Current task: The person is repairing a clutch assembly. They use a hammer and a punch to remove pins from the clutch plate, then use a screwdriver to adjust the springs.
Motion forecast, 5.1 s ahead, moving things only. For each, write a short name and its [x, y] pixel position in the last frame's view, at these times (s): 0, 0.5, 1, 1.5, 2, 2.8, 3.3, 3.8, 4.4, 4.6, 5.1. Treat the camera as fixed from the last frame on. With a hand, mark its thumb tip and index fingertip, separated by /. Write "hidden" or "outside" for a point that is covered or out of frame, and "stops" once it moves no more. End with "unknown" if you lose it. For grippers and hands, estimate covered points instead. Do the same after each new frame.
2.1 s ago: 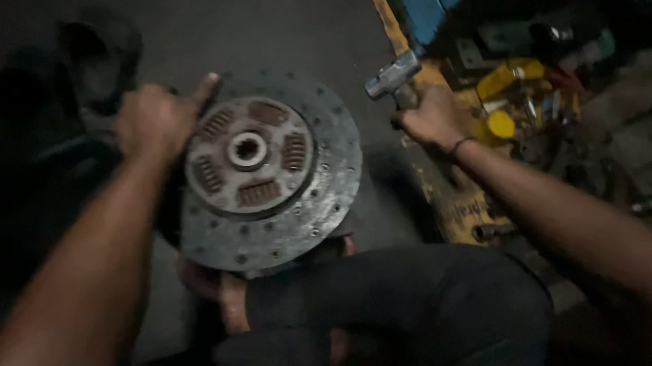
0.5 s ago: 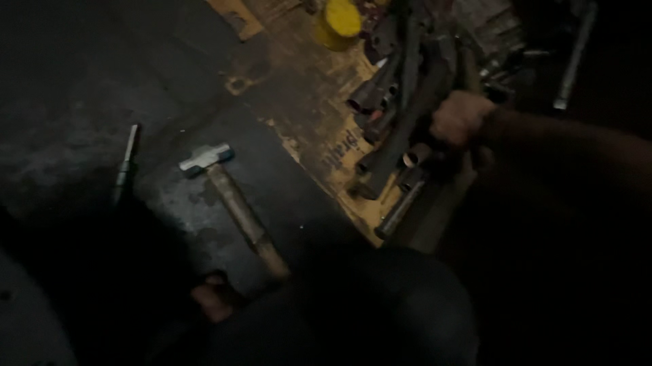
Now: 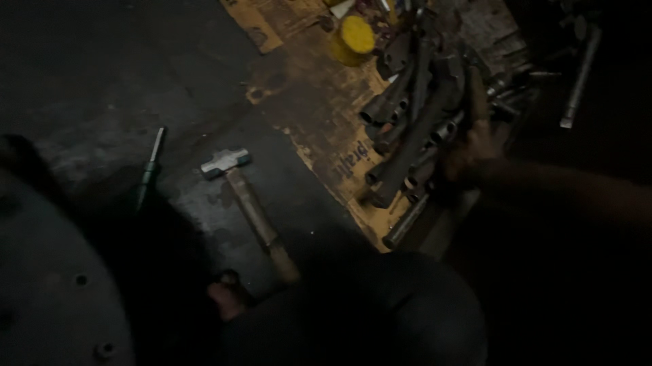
thin steel punch: hidden hidden hidden hidden [42, 154] [116, 212] [89, 247] [81, 246] [86, 233] [25, 202] [76, 237]
right hand: [440, 176]/[449, 175] [346, 157]/[350, 157] [330, 160]/[332, 160] [328, 215]/[332, 219] [8, 191]/[59, 180] [146, 232]/[131, 181] [95, 258]/[102, 240] [75, 227]/[92, 214] [108, 241]/[97, 207] [34, 215]/outside [66, 257]/[78, 193]

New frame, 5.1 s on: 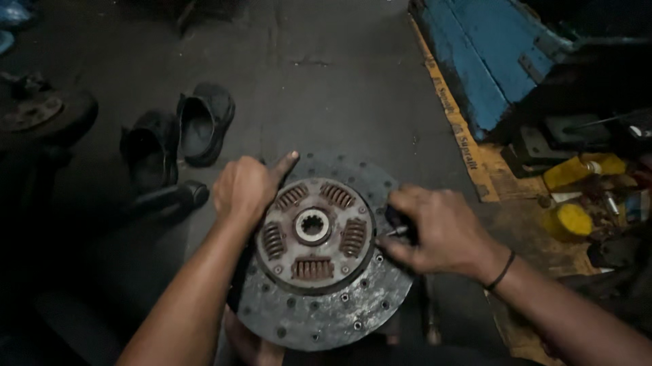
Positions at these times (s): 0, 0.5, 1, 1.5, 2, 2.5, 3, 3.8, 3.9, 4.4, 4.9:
right hand: [386, 237]/[405, 216] [379, 247]/[406, 222] [388, 240]/[408, 226] [393, 227]/[410, 223] [384, 206]/[393, 209] [350, 160]/[342, 186] [294, 312]/[321, 312] [396, 244]/[391, 225] [394, 240]/[390, 225] [398, 235]/[393, 224] [388, 240]/[410, 221]

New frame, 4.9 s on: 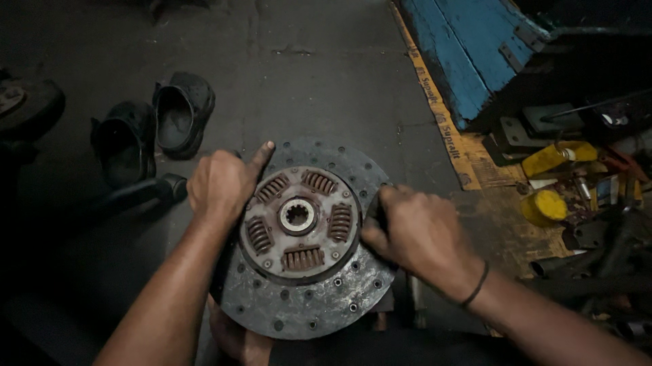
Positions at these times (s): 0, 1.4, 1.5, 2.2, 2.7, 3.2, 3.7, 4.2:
thin steel punch: hidden [422, 211] [402, 225] hidden hidden hidden [411, 273] [411, 273]
left hand: [271, 150]/[241, 185] [272, 147]/[238, 179] [272, 148]/[239, 179] [267, 148]/[233, 180] [268, 151]/[236, 186] [293, 143]/[267, 132] [338, 160]/[335, 152] [404, 173]/[392, 150]
right hand: [370, 232]/[392, 212] [460, 137]/[454, 169] [430, 177]/[428, 203] [348, 297]/[370, 298] [357, 265]/[357, 255] [345, 259]/[344, 250] [413, 164]/[402, 178] [453, 120]/[435, 116]

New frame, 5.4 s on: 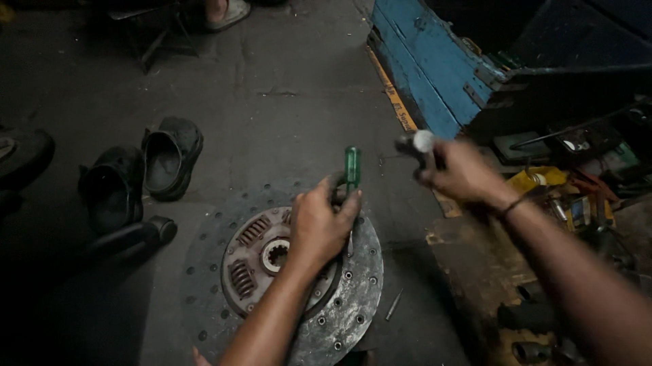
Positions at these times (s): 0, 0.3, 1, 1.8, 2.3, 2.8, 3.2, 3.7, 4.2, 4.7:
wooden-handled hammer: [428, 158] [426, 80] [405, 111] [413, 152] [416, 154] [424, 160] [390, 195] [384, 194] [486, 268] outside
green-handled screwdriver: [351, 188] [355, 188] [366, 203] [375, 212] [374, 214] [372, 201] [341, 184] [324, 337] [342, 360] [346, 350]
left hand: [357, 191]/[346, 175] [363, 191]/[350, 180] [372, 206]/[360, 185] [381, 221]/[368, 195] [380, 223]/[367, 197] [378, 207]/[365, 213] [358, 188]/[344, 191] [350, 334]/[349, 303] [359, 352]/[341, 308] [366, 339]/[342, 313]
right hand: [424, 175]/[426, 158] [406, 104]/[416, 89] [396, 130]/[394, 105] [418, 168]/[409, 146] [419, 173]/[413, 154] [411, 177]/[412, 151] [371, 204]/[382, 191] [365, 195]/[376, 176] [481, 316]/[470, 277] outside

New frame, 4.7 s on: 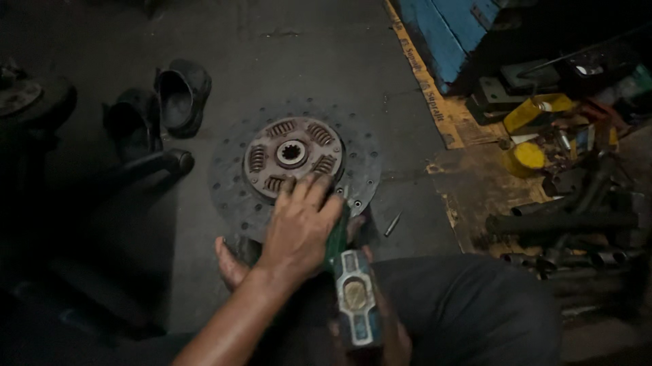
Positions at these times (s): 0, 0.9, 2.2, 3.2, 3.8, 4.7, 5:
wooden-handled hammer: [357, 303] [372, 322] [343, 361] [357, 316] [377, 268] [426, 165] [389, 193]
green-handled screwdriver: [339, 229] [349, 230] [351, 228] [359, 219] [360, 208] [268, 148] [274, 157]
left hand: [356, 219]/[337, 202] [357, 210]/[334, 204] [345, 208]/[341, 199] [355, 198]/[344, 187] [347, 191]/[347, 180] [290, 125]/[297, 154] [300, 129]/[290, 128]
right hand: [340, 294]/[361, 253] [349, 312]/[381, 265] [338, 322]/[368, 281] [349, 318]/[372, 281] [354, 310]/[365, 298] [418, 134]/[412, 137] [367, 153]/[380, 148]

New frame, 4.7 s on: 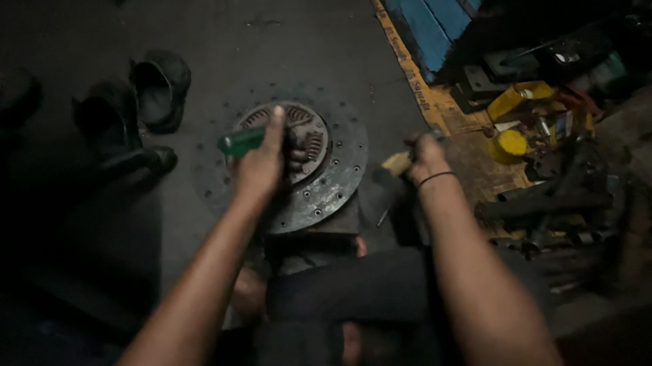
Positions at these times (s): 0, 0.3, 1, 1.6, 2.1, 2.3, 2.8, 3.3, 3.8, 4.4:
round clutch disc with springs: [282, 153] [280, 154] [280, 157] [285, 162] [289, 169] [288, 168] [288, 167] [287, 167] [287, 171] [292, 170]
wooden-handled hammer: [413, 155] [377, 183] [371, 155] hidden hidden hidden hidden hidden hidden hidden
green-handled screwdriver: [255, 140] [261, 149] [304, 124] [301, 93] [296, 98] [297, 101] [294, 100] [285, 102] [268, 71] [276, 87]
thin steel punch: [383, 217] [383, 217] [383, 217] [369, 178] [359, 147] [354, 144] [352, 147] [346, 145] [344, 143] hidden
left hand: [277, 117]/[285, 146] [288, 120]/[277, 119] [322, 97]/[301, 107] [320, 84]/[303, 94] [301, 84]/[277, 83] [301, 87]/[281, 90] [300, 84]/[281, 88] [295, 88]/[281, 93] [276, 73]/[262, 86] [270, 91]/[267, 92]
right hand: [404, 124]/[398, 126] [355, 144]/[367, 138] [389, 84]/[394, 103] [380, 147]/[391, 151] [361, 141]/[380, 131] [360, 143]/[377, 137] [356, 145]/[372, 139] [352, 148]/[366, 137] [345, 142]/[357, 134] [349, 140]/[354, 127]

